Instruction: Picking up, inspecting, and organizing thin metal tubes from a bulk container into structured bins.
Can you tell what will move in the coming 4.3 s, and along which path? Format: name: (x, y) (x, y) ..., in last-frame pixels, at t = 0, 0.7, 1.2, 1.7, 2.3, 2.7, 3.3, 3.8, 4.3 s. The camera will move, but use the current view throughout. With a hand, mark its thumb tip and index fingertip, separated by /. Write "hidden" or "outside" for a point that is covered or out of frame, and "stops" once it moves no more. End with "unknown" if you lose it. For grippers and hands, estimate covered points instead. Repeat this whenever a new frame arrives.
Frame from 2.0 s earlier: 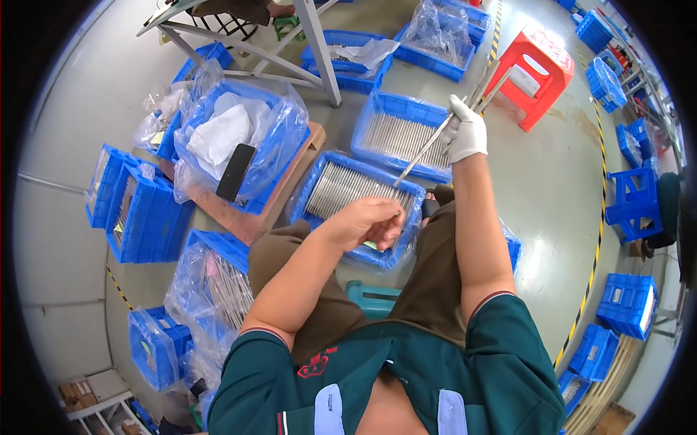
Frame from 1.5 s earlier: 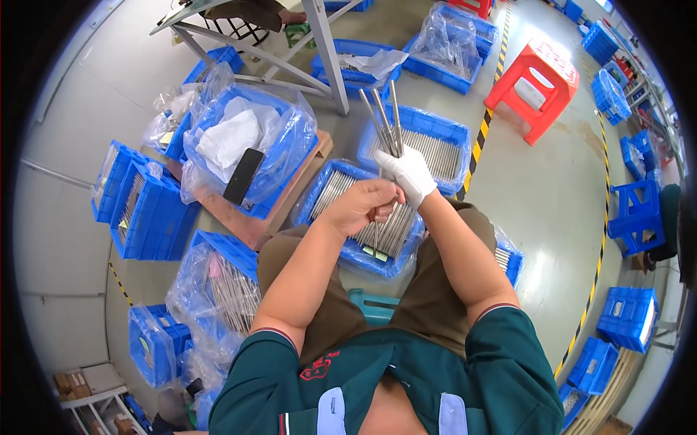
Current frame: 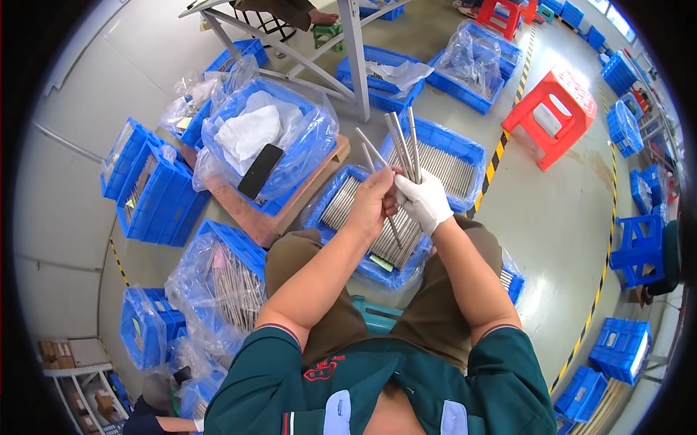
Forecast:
bunch of thin metal tubes: (403, 169) (426, 167) (467, 155) (401, 175) (402, 169) (383, 184) (390, 178) (390, 180) (394, 176)
left hand: (388, 171)/(399, 175) (409, 198)/(416, 214) (395, 198)/(404, 215) (401, 203)/(411, 219) (381, 174)/(391, 186) (344, 152)/(361, 156) (375, 165)/(387, 168) (376, 167)/(390, 171) (384, 168)/(395, 173)
right hand: (398, 175)/(395, 177) (419, 147)/(418, 159) (466, 134)/(462, 149) (392, 173)/(396, 181) (402, 167)/(406, 177) (397, 190)/(398, 198) (393, 182)/(391, 185) (394, 180)/(396, 190) (395, 173)/(391, 179)

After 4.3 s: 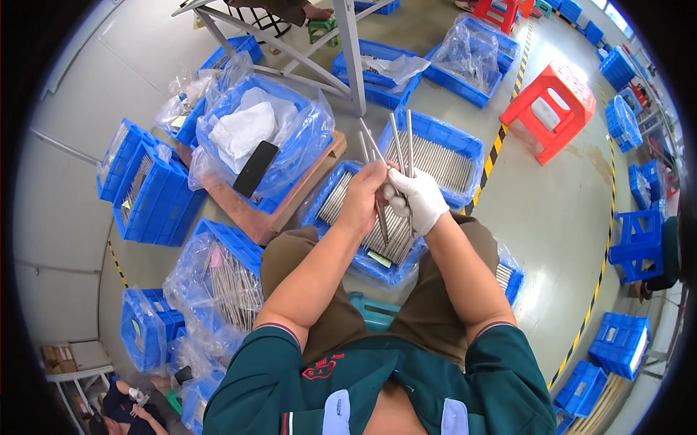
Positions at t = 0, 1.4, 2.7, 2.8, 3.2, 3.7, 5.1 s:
bunch of thin metal tubes: (392, 172) (423, 187) (369, 185) (370, 186) (370, 184) (379, 203) (358, 195)
left hand: (382, 164)/(393, 169) (380, 182)/(391, 197) (358, 155)/(373, 160) (370, 161)/(381, 165) (379, 170)/(388, 175) (382, 179)/(389, 193) (358, 166)/(368, 174)
right hand: (393, 169)/(389, 175) (437, 136)/(436, 156) (386, 181)/(384, 190) (386, 178)/(388, 186) (384, 176)/(389, 189) (386, 156)/(386, 170) (385, 162)/(389, 179)

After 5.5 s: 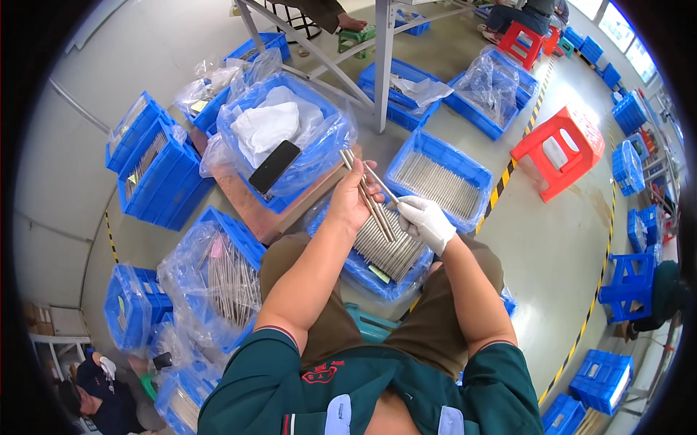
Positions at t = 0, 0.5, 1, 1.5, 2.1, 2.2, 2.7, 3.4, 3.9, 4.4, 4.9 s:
bunch of thin metal tubes: (370, 200) (387, 209) (396, 228) (391, 233) (398, 230) (408, 217) (427, 169) (415, 180) hidden hidden hidden
small metal ring gauge: hidden hidden hidden hidden hidden hidden (369, 208) (362, 194) (361, 195) (365, 193) (356, 191)
left hand: (355, 159)/(371, 166) (389, 179)/(401, 185) (402, 197)/(408, 212) (397, 206)/(403, 221) (402, 208)/(407, 222) (389, 206)/(394, 216) (367, 203)/(375, 211) (360, 190)/(371, 202) (356, 187)/(368, 203) (359, 188)/(371, 198) (349, 184)/(361, 196)
right hand: (401, 206)/(392, 209) (398, 191)/(400, 176) (407, 171)/(401, 186) (452, 156)/(448, 174) (397, 197)/(408, 215) (410, 180)/(405, 191) (440, 152)/(433, 157) (409, 174)/(412, 178) (413, 170)/(412, 174) (413, 262)/(414, 264) (394, 255)/(401, 259)

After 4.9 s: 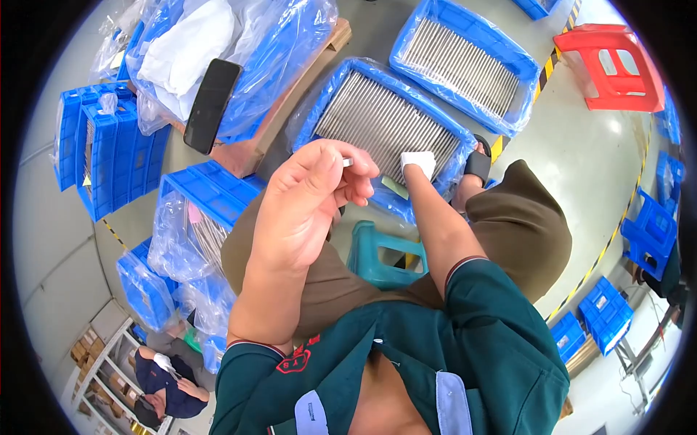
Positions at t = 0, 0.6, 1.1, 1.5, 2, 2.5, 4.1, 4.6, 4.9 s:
bunch of thin metal tubes: (427, 154) (422, 147) (422, 151) (415, 134) (443, 151) (453, 140) (572, 122) (471, 114) (453, 120)
small metal ring gauge: (347, 162) (339, 162) (330, 158) hidden hidden hidden hidden hidden hidden
left hand: (328, 154)/(359, 167) (316, 153)/(353, 167) (310, 151)/(345, 163) (301, 100)/(332, 112) (330, 91)/(363, 98) (399, 112)/(422, 115) (437, 200)/(437, 220) (465, 203)/(460, 214) (351, 88)/(373, 105)
right hand: (411, 156)/(420, 159) (412, 155)/(423, 156) (415, 143)/(417, 156) (407, 134)/(407, 149) (429, 176)/(433, 173) (436, 153)/(438, 157) (571, 85)/(563, 105) (438, 117)/(442, 131) (441, 137)/(437, 136)

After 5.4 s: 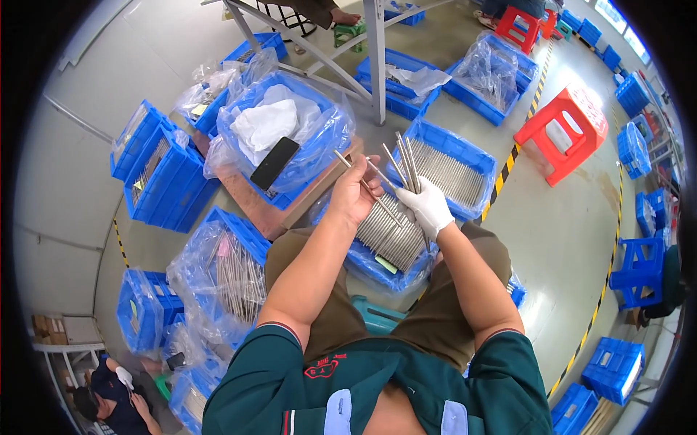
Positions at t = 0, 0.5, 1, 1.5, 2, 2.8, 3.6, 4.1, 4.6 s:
bunch of thin metal tubes: (409, 185) (413, 184) (413, 182) (424, 178) (466, 168) (405, 186) (406, 190) stops
left hand: (360, 154)/(376, 161) (391, 175)/(401, 180) (393, 176)/(402, 182) (402, 183)/(407, 201) (394, 200)/(400, 219) (370, 165)/(379, 175) (398, 176)/(408, 180) (394, 171)/(404, 178) (387, 174)/(398, 176)
right hand: (399, 192)/(404, 193) (403, 185)/(404, 186) (400, 183)/(402, 186) (416, 163)/(414, 171) (463, 138)/(463, 152) (406, 180)/(405, 192) (406, 181)/(403, 184) (403, 179)/(401, 183) (402, 188)/(403, 193)

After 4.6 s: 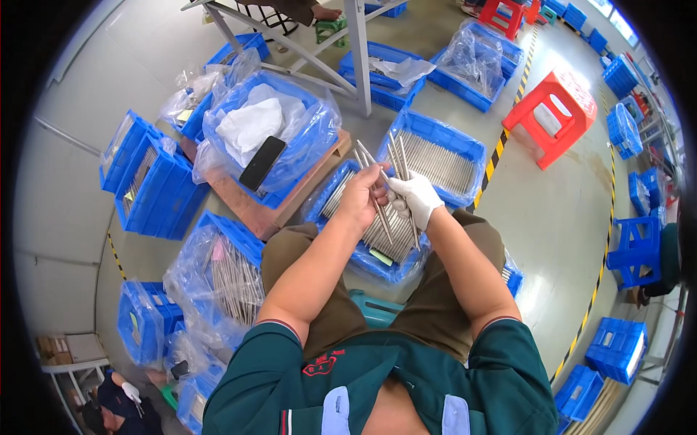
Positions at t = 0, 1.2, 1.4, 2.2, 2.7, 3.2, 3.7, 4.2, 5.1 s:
bunch of thin metal tubes: (392, 185) (421, 187) (392, 191) (373, 184) (375, 186) (374, 185) (377, 183) (368, 177) (384, 210)
left hand: (376, 165)/(387, 168) (387, 187)/(396, 205) (383, 177)/(395, 194) (353, 154)/(366, 160) (368, 163)/(378, 170) (366, 163)/(378, 167) (378, 167)/(386, 173) (370, 164)/(377, 172) (388, 186)/(397, 198)
right hand: (391, 179)/(393, 184) (450, 126)/(449, 142) (397, 152)/(397, 167) (384, 177)/(386, 190) (382, 173)/(379, 183) (387, 186)/(393, 195) (386, 175)/(387, 184) (395, 162)/(399, 169) (381, 164)/(391, 174)

